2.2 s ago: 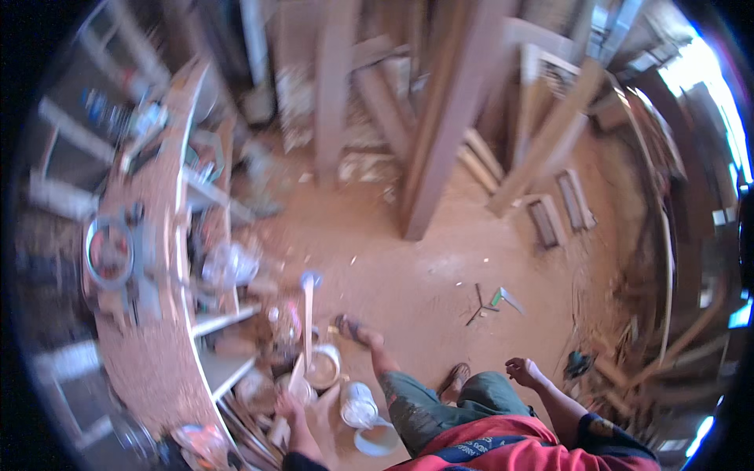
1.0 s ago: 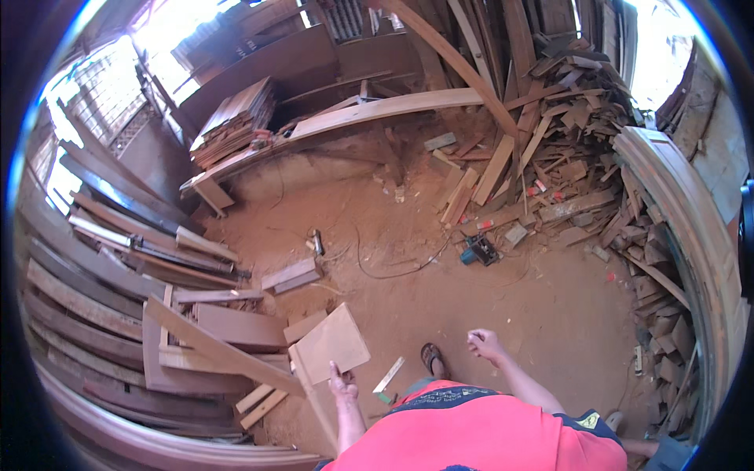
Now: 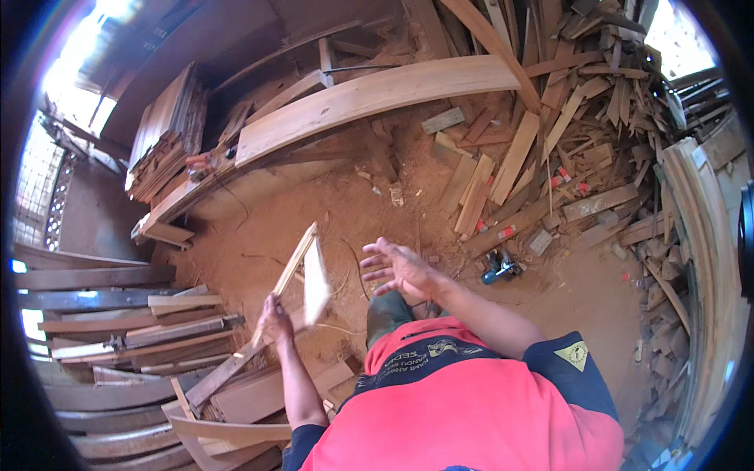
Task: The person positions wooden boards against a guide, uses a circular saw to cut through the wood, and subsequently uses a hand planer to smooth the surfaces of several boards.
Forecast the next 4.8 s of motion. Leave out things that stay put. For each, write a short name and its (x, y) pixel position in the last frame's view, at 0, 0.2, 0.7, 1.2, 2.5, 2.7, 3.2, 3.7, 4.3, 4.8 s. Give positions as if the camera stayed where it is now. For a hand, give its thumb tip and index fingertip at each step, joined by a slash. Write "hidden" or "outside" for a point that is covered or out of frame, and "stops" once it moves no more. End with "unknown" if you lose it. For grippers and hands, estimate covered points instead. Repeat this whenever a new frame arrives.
T-shaped wooden saw guide: (300, 268) (253, 238) (261, 120) (336, 98) stops
blue circular saw: (500, 267) (500, 267) (500, 267) (500, 267) (500, 267) (500, 267) (506, 274) (522, 283) (474, 161) (422, 138)
left hand: (277, 302)/(277, 296) (229, 262)/(232, 260) (236, 127)/(236, 127) (299, 144)/(301, 135) (304, 156)/(319, 136) (315, 150)/(312, 129) (350, 201)/(338, 197) (397, 193)/(392, 200) (474, 152)/(479, 166) (413, 143)/(414, 146)
right hand: (383, 239)/(366, 249) (331, 197)/(330, 205) (314, 121)/(327, 127) (355, 123)/(354, 127) (415, 210)/(419, 216) (435, 233)/(437, 239) (488, 259)/(494, 258) (514, 273)/(525, 279) (458, 163)/(469, 165) (448, 141)/(431, 135)

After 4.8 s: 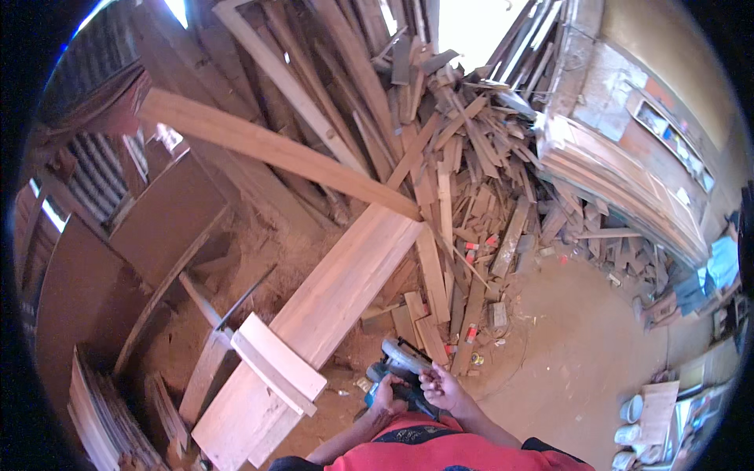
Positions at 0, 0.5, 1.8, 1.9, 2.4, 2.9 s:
blue circular saw: (401, 369) (423, 359) stops
left hand: (396, 378)/(400, 380) (413, 373)/(411, 374) (421, 372)/(419, 371) (421, 373)/(420, 372) (415, 374)/(414, 372) (384, 380)/(384, 382)
right hand: (438, 362)/(426, 373) (464, 359)/(452, 367) (446, 374)/(449, 375) (445, 379)/(450, 378) (450, 373)/(458, 374) (447, 379)/(452, 373)

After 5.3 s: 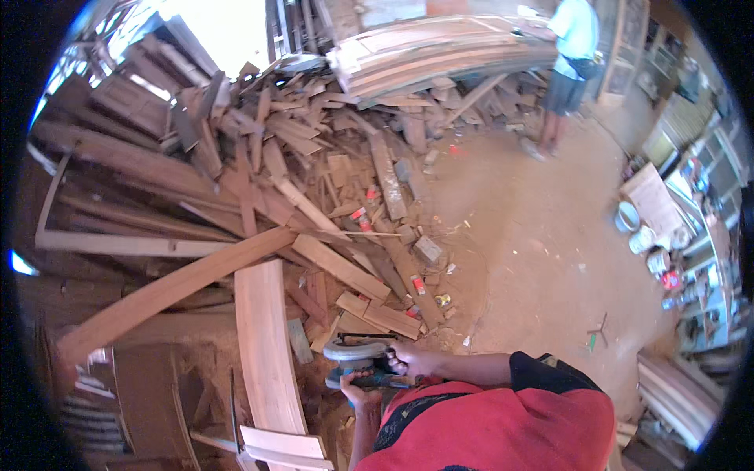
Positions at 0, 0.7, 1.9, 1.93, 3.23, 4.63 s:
T-shaped wooden saw guide: (284, 452) hidden hidden hidden (289, 457) (280, 398)
blue circular saw: (359, 363) (361, 359) (368, 348) (369, 348) (417, 364) (451, 406)
wide wooden board: (269, 371) (269, 371) (269, 371) (269, 371) (269, 371) (260, 443)
left hand: (350, 375)/(353, 377) (348, 367)/(351, 370) (352, 357)/(355, 361) (353, 357)/(357, 360) (308, 466)/(314, 460) outside
right hand: (385, 343)/(386, 357) (389, 342)/(396, 351) (400, 339)/(409, 339) (400, 338)/(408, 337) (413, 358)/(417, 357) (444, 415)/(455, 405)

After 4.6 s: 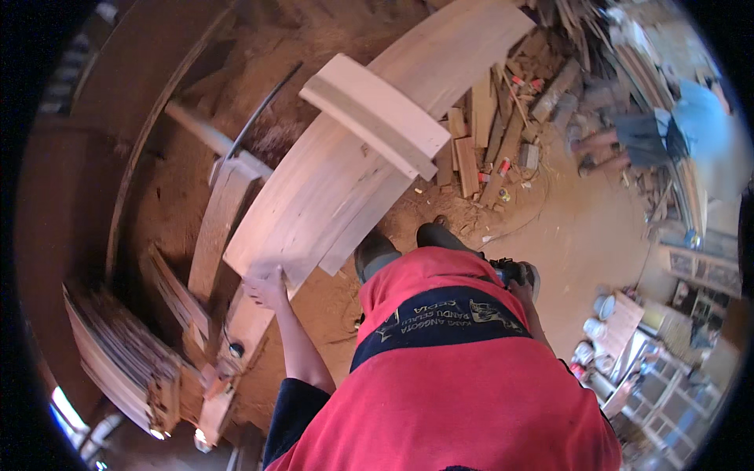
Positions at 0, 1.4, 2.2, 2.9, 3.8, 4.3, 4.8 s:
T-shaped wooden saw guide: (372, 127) (360, 133) (366, 131) (373, 129) (372, 127) (364, 121) (361, 116)
blue circular saw: (514, 277) (545, 286) (531, 195) (473, 162) (458, 158) (448, 148) (434, 135)
wide wooden board: (353, 153) (438, 91) (423, 85) (364, 141) stops
left hand: (281, 265)/(248, 275) (372, 225)/(367, 195) (377, 223)/(352, 182) (379, 226)/(351, 178) (383, 224)/(355, 176) stops
right hand: (509, 279)/(511, 279) (547, 287)/(548, 287) (545, 209)/(542, 203) (487, 184)/(484, 171) (472, 183)/(469, 169) (459, 169)/(454, 154) (446, 156)/(439, 143)

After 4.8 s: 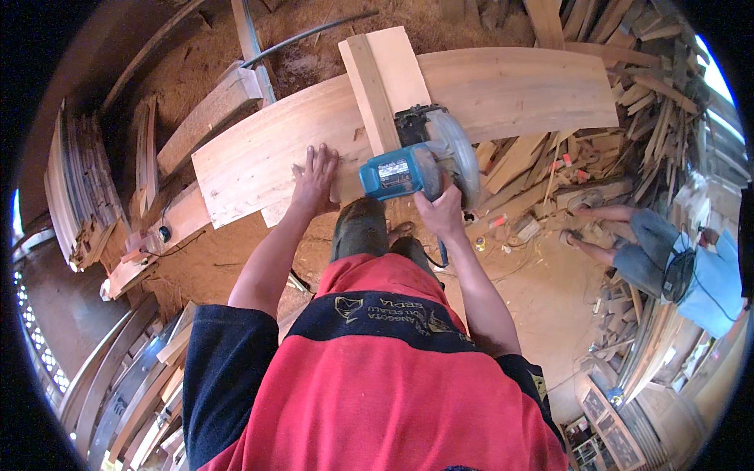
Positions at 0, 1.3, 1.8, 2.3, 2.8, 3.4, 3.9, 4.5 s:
T-shaped wooden saw guide: (379, 97) (376, 93) (375, 102) (375, 112) (382, 122) (388, 113) stops
blue circular saw: (422, 162) (408, 114) (399, 93) (390, 69) (383, 34) (539, 275) (423, 387) hidden
right hand: (416, 189)/(422, 172) (398, 135)/(408, 124) (391, 112)/(401, 102) (381, 82)/(393, 76) (365, 48)/(379, 45) (526, 303)/(544, 292) (421, 388)/(438, 392) (283, 379)/(281, 387)

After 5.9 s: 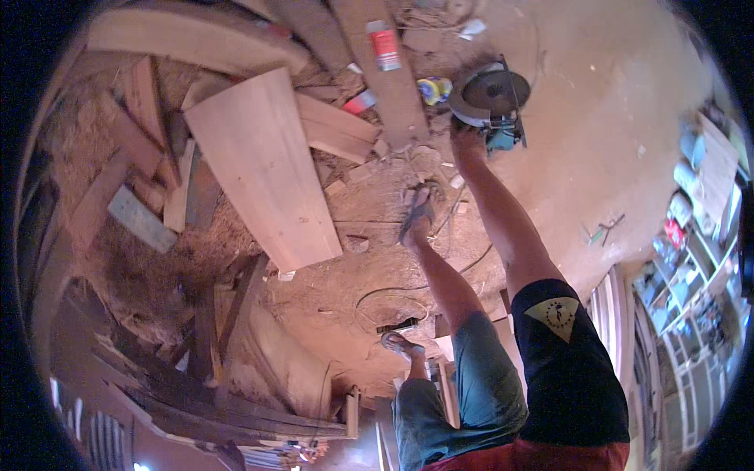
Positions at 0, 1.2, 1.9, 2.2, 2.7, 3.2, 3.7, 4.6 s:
T-shaped wooden saw guide: hidden (170, 404) (220, 463) (259, 445) stops
blue circular saw: (490, 106) (468, 127) (468, 127) (468, 127) (468, 127) (468, 127) (468, 127) hidden
wide wooden board: (213, 429) (213, 429) (213, 429) (213, 429) (213, 429) (213, 429) (213, 429) (242, 417)
short wide wooden board offcut: (265, 168) (308, 318) outside outside outside outside (221, 411) (203, 374)
left hand: (228, 436)/(216, 436) (230, 426)/(208, 425) (267, 462)/(256, 462) (280, 440)/(278, 440) (278, 446)/(277, 447) (260, 467)/(260, 454) (251, 447)/(258, 439) (256, 427)/(259, 404)
right hand: (459, 133)/(456, 113) (313, 345)/(320, 322) outside unknown

